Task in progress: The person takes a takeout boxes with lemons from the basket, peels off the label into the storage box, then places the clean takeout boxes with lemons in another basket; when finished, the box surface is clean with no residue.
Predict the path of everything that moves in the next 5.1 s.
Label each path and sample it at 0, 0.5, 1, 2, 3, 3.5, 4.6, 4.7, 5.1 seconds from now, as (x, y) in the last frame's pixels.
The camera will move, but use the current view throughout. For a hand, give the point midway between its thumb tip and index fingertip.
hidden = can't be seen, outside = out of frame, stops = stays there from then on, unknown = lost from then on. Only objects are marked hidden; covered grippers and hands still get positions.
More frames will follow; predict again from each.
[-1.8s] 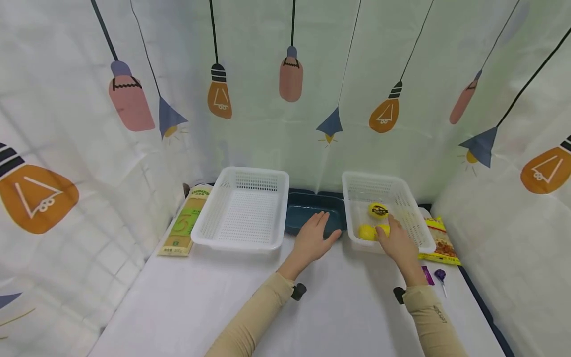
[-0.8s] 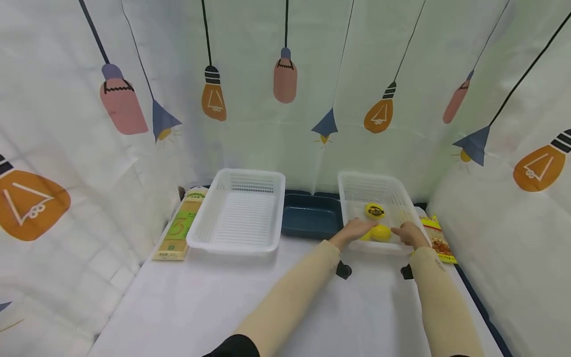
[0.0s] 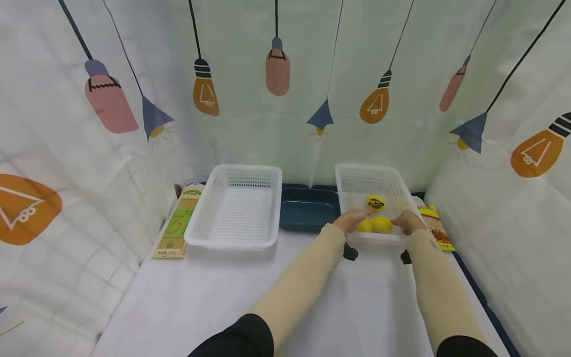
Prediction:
clear plastic takeout box with lemons: (377, 213) (378, 213) (383, 206) (356, 204) (311, 253) (308, 266) stops
black and yellow label sticker: (376, 203) (377, 202) (381, 194) (356, 192) (313, 244) (310, 256) stops
left hand: (362, 215) (364, 216) (358, 210) (324, 213) (280, 272) (278, 285) stops
right hand: (389, 225) (392, 220) (399, 211) (375, 217) (330, 272) (326, 283) (308, 250) (308, 251) (305, 258)

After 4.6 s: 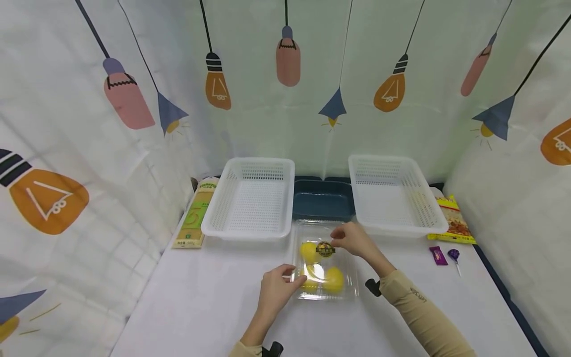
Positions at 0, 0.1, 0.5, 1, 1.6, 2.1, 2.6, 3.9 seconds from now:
black and yellow label sticker: (325, 249) (324, 249) (324, 250) (324, 250) (323, 250) (323, 249) (326, 232) (324, 178)
right hand: (322, 242) (322, 244) (319, 250) (318, 250) (317, 250) (319, 246) (324, 231) (323, 177)

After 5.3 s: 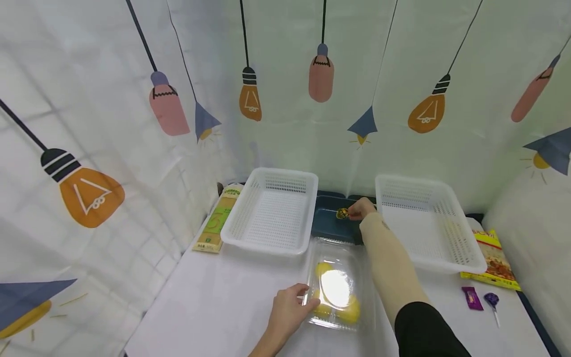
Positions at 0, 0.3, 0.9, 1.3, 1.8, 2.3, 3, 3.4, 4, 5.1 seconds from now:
clear plastic takeout box with lemons: (336, 284) (336, 283) (335, 283) (334, 281) (333, 281) (335, 282) (337, 283) (338, 283) (339, 283) (342, 272)
left hand: (307, 300) (306, 299) (306, 299) (305, 298) (304, 296) (305, 297) (306, 297) (306, 298) (306, 298) (304, 286)
right hand: (340, 213) (342, 210) (342, 217) (341, 209) (338, 192) (341, 184) (357, 245) (359, 284) (358, 296) (363, 287)

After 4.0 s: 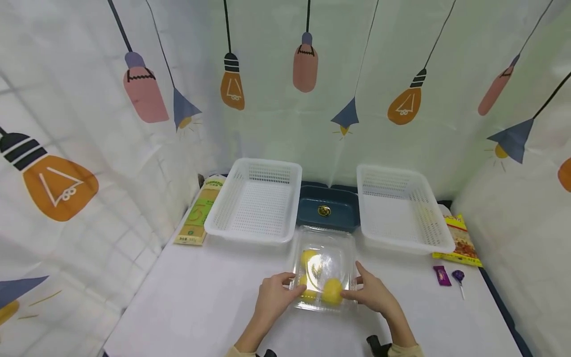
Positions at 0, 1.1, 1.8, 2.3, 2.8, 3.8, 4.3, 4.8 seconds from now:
clear plastic takeout box with lemons: (324, 270) (327, 258) (304, 216) (289, 193) (272, 192) (260, 202) stops
left hand: (293, 286) (291, 274) (265, 229) (248, 202) (235, 193) (226, 202) (226, 207) (227, 208)
right hand: (342, 281) (347, 272) (328, 226) (308, 198) (286, 191) (269, 201) (266, 204) (269, 207)

